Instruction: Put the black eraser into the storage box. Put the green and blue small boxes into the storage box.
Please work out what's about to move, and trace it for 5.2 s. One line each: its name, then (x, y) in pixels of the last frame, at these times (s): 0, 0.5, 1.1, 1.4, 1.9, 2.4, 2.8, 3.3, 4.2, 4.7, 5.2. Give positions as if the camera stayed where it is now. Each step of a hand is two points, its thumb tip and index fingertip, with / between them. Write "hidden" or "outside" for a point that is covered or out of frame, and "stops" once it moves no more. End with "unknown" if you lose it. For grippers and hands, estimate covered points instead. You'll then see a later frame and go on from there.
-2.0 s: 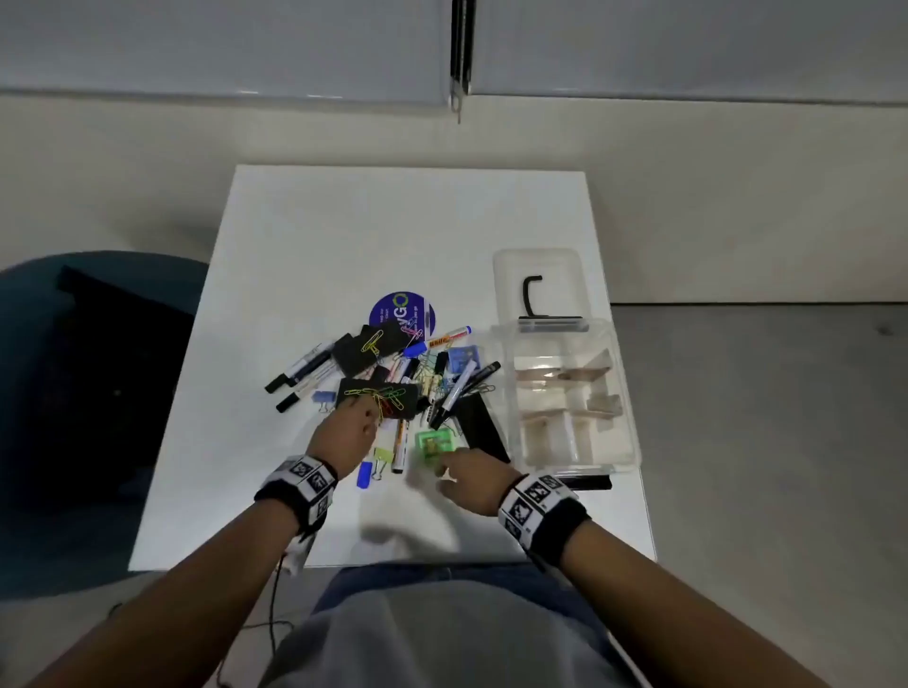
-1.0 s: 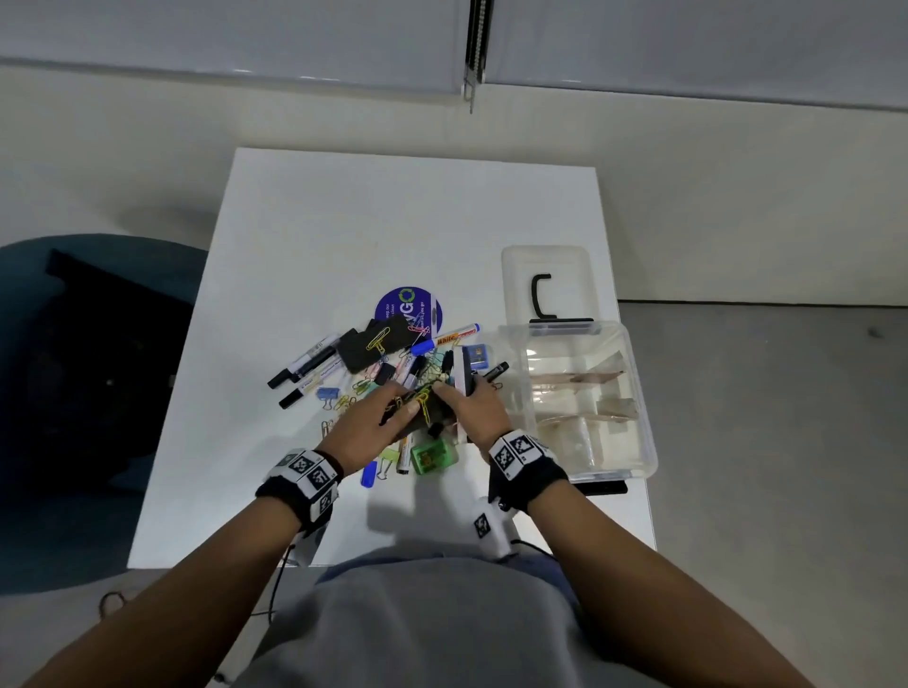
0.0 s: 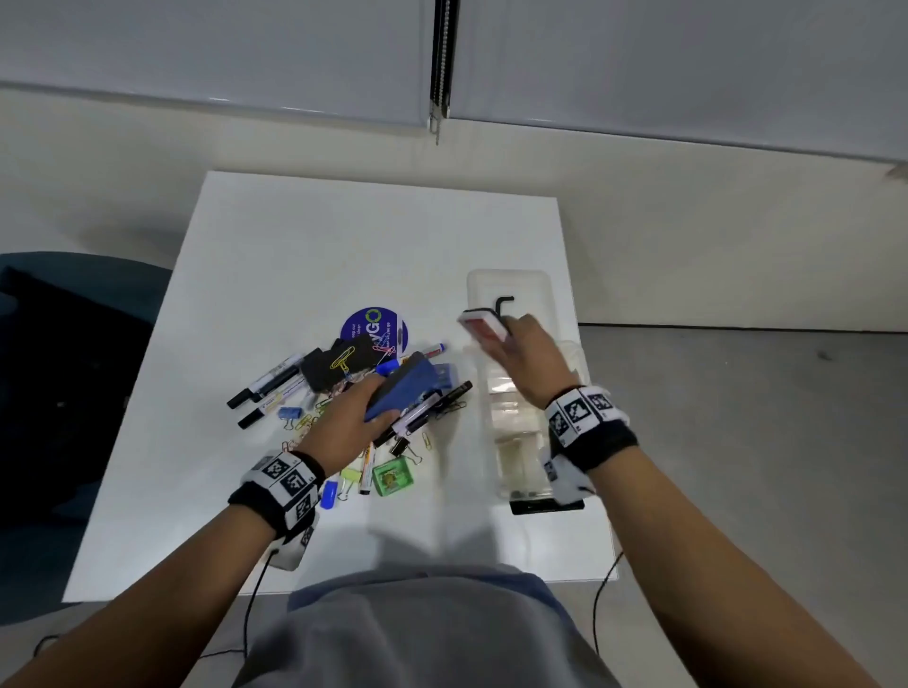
black eraser with red and white back: (484, 325) (505, 388) hidden hidden hidden hidden hidden hidden hidden hidden hidden
black eraser with blue back: (403, 384) (463, 351) (537, 372) (540, 382) (538, 389) (520, 382) stops
black eraser with yellow back: (340, 362) (340, 362) (340, 362) (340, 362) (340, 362) (340, 362) (352, 361) (380, 380) (393, 386) (378, 402) (513, 319)
left hand: (397, 409)/(395, 390) (445, 366)/(441, 336) (516, 364)/(522, 349) (511, 371)/(522, 367) (503, 382)/(500, 384) (431, 333)/(445, 330) (350, 390)/(335, 352) (356, 383)/(369, 381) (380, 377)/(380, 379) (359, 378)/(350, 382) (463, 339)/(467, 346)
right hand: (482, 330)/(490, 329) (515, 381)/(514, 382) (579, 379)/(565, 342) (579, 379)/(566, 341) (580, 384)/(563, 342) (558, 382)/(557, 338) (424, 388)/(406, 378) (384, 370)/(388, 372) (401, 381)/(407, 368) (409, 409)/(405, 385) (530, 328)/(523, 315)

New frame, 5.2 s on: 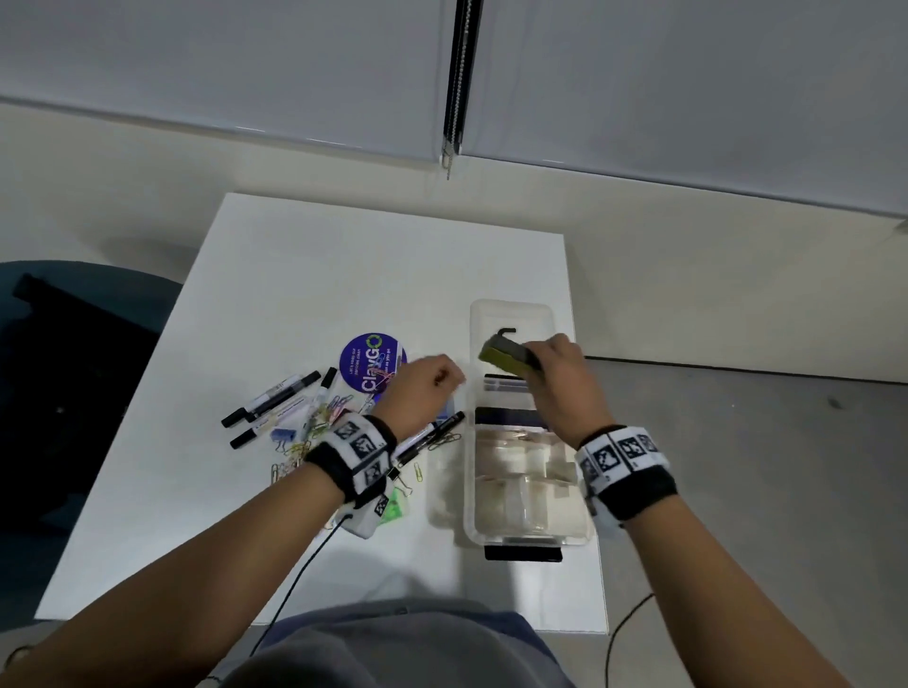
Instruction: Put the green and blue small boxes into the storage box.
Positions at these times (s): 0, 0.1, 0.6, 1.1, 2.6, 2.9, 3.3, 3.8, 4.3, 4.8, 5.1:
black eraser with yellow back: (511, 356) (529, 369) (509, 402) (502, 417) (511, 417) stops
small green box: (393, 506) hidden hidden hidden (382, 466) (420, 406) (512, 407) (507, 417) (500, 422) (512, 425) (525, 422)
small blue box: (435, 405) (435, 405) (435, 405) (435, 405) hidden (448, 351) (538, 399) (523, 413) (541, 419) stops
left hand: (459, 374)/(462, 381) (515, 430)/(507, 414) (504, 437)/(506, 436) (481, 442)/(496, 431) (381, 481)/(390, 446) (425, 416)/(422, 388) (513, 416)/(525, 386) (498, 421)/(505, 404) (489, 419)/(498, 403) (498, 420)/(508, 399) (513, 416)/(515, 405)
right hand: (527, 367)/(520, 353) (543, 376)/(541, 366) (540, 417)/(531, 403) (525, 419)/(517, 411) (408, 399)/(428, 378) (438, 348)/(447, 335) (532, 406)/(539, 388) (539, 415)/(547, 390) (571, 435)/(572, 378) (571, 437)/(574, 383) (571, 443)/(574, 386)

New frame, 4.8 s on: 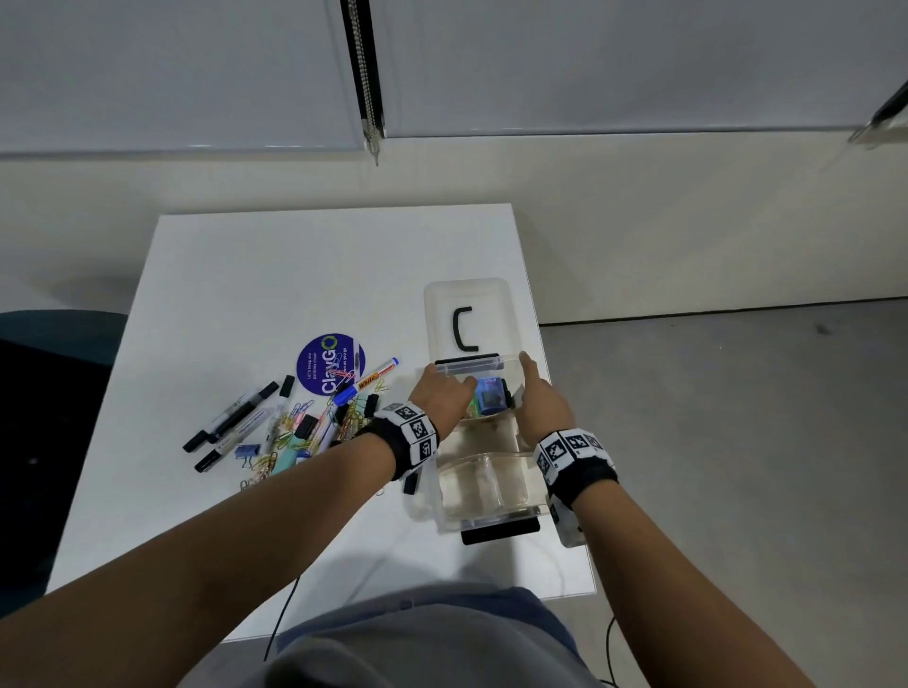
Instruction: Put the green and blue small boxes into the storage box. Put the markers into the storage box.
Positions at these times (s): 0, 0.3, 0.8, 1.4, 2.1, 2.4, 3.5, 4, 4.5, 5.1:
bunch of black-capped markers: (357, 445) (357, 445) (357, 445) (358, 451) (391, 435) (396, 440) (470, 437) (495, 447) stops
bunch of black-capped white markers: hidden hidden (331, 465) (332, 420) (336, 403) (321, 420) (425, 391) (501, 432) (493, 431) (488, 433)
bunch of markers with teal highlighter: (367, 380) (367, 380) (367, 380) (367, 380) (367, 380) (367, 380) (367, 380) (367, 380) (367, 380) (391, 348)
left hand: (455, 401)/(463, 379) (469, 395)/(470, 384) (321, 424)/(321, 423) (328, 441)/(316, 420) (318, 427)/(310, 417) (310, 441)/(295, 430) (405, 419)/(404, 415) (466, 436)/(467, 430) (490, 427)/(504, 417) (381, 371)/(374, 357)
right hand: (529, 406)/(525, 352) (530, 412)/(526, 355) (387, 405)/(379, 405) (359, 484)/(369, 449) (377, 485)/(418, 430) (380, 466)/(409, 449) (488, 441)/(461, 425) (536, 422)/(538, 405) (534, 421)/(538, 405) (426, 416)/(415, 412)

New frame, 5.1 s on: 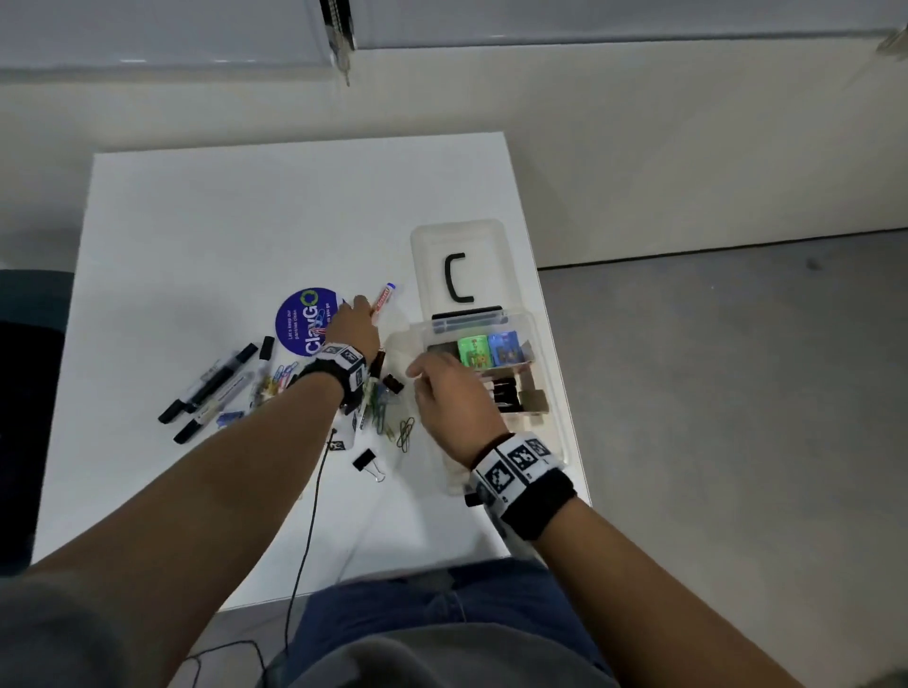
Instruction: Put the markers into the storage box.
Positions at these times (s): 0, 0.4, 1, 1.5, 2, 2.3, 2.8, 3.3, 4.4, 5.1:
bunch of markers with teal highlighter: (379, 302) (292, 350) (295, 382) (230, 370) (254, 380) (241, 379) (343, 349) (428, 371) hidden (482, 386)
blue-capped white marker: (220, 510) (220, 510) (220, 510) (220, 510) (230, 493) (221, 470) (441, 396) hidden (447, 412) hidden
bunch of black and white markers: (207, 389) (207, 389) (207, 389) (207, 389) (207, 389) (207, 389) (207, 389) (207, 389) (207, 389) (227, 375)
black binder clip: (393, 384) (371, 360) (373, 349) (351, 359) (388, 389) stops
left hand: (370, 327)/(361, 312) (292, 373)/(279, 361) (295, 400)/(278, 384) (245, 382)/(235, 384) (253, 403)/(242, 396) (239, 405)/(234, 402) (334, 375)/(338, 370) (413, 400)/(409, 388) (341, 384)/(354, 377) (229, 424)/(193, 389)
right hand: (424, 378)/(412, 374) (365, 379)/(383, 359) (359, 356)/(378, 357) (333, 365)/(332, 361) (285, 486)/(274, 438) (296, 446)/(286, 421) (496, 371)/(486, 365) (514, 373)/(504, 367) (460, 366)/(444, 345) (361, 471)/(351, 447)

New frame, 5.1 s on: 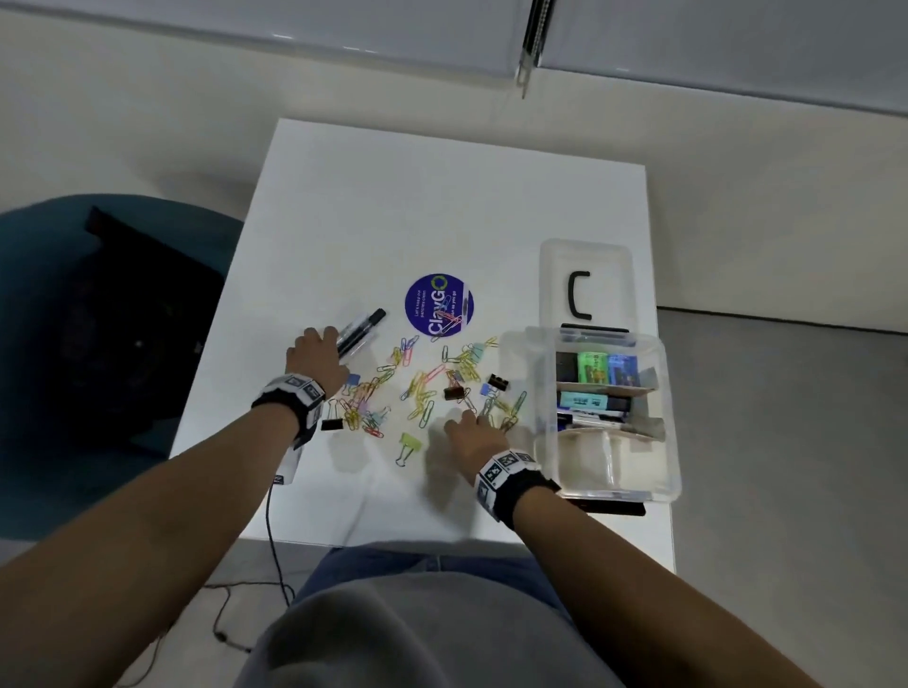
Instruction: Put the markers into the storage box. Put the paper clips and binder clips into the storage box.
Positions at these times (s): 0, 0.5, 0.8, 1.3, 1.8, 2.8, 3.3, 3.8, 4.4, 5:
bunch of black and white markers: (356, 335) (376, 322) (549, 363) (609, 406) (593, 414) stops
black binder clip: (498, 382) (498, 382) hidden hidden hidden hidden hidden (495, 378) (495, 364) (591, 387)
black binder clip: (454, 393) (454, 393) (454, 393) (454, 393) (454, 393) (454, 393) (454, 393) (454, 393) (446, 394) (518, 397)
left hand: (354, 378)/(330, 340) (357, 354)/(348, 344) (512, 378)/(507, 373) (594, 411)/(616, 392) (564, 403)/(568, 398) (430, 364)/(432, 362) (470, 337)/(459, 340) (464, 344)/(455, 341) (454, 395)/(432, 379) (531, 407)/(508, 391)
right hand: (467, 451)/(458, 426) (481, 449)/(478, 406) (477, 445)/(482, 415) (472, 449)/(473, 441) (622, 450)/(605, 445) (470, 385)/(469, 364) (488, 376)/(491, 375) (490, 372)/(513, 371) (486, 355)/(506, 368) (572, 392)/(573, 384)

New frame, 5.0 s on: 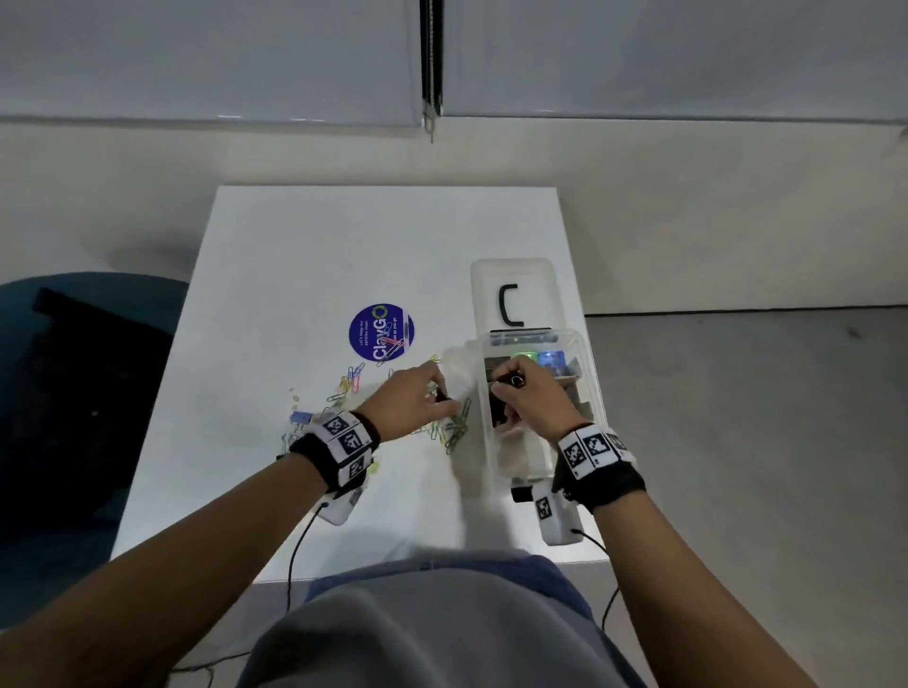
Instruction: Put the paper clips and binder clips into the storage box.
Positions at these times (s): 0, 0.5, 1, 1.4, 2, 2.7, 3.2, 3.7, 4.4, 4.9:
black binder clip: (441, 396) (574, 413) hidden hidden hidden hidden hidden hidden hidden hidden
black binder clip: (287, 457) (287, 457) (289, 457) (291, 457) (272, 431) hidden hidden hidden hidden hidden
blue binder clip: (301, 418) (301, 418) (301, 418) (301, 418) (301, 418) (301, 413) (290, 422) (312, 417) (333, 388) (339, 382)
yellow-green binder clip: (367, 464) (367, 464) (367, 464) hidden hidden hidden (329, 442) (376, 468) (377, 468) (391, 447)
left hand: (458, 405)/(438, 395) (551, 443)/(566, 415) (361, 413)/(370, 405) (293, 462)/(281, 449) (280, 433)/(272, 442) (291, 430)/(298, 405) (289, 423)/(278, 424) (325, 414)/(311, 424) (331, 393)/(334, 389) (340, 391)/(336, 388)
right hand: (495, 387)/(496, 379) (594, 442)/(574, 418) (430, 424)/(421, 414) (387, 475)/(352, 454) (356, 447)/(340, 427) (339, 441)/(333, 419) (331, 439)/(339, 440) (397, 429)/(403, 427) (363, 464)/(387, 453) (392, 439)/(409, 447)

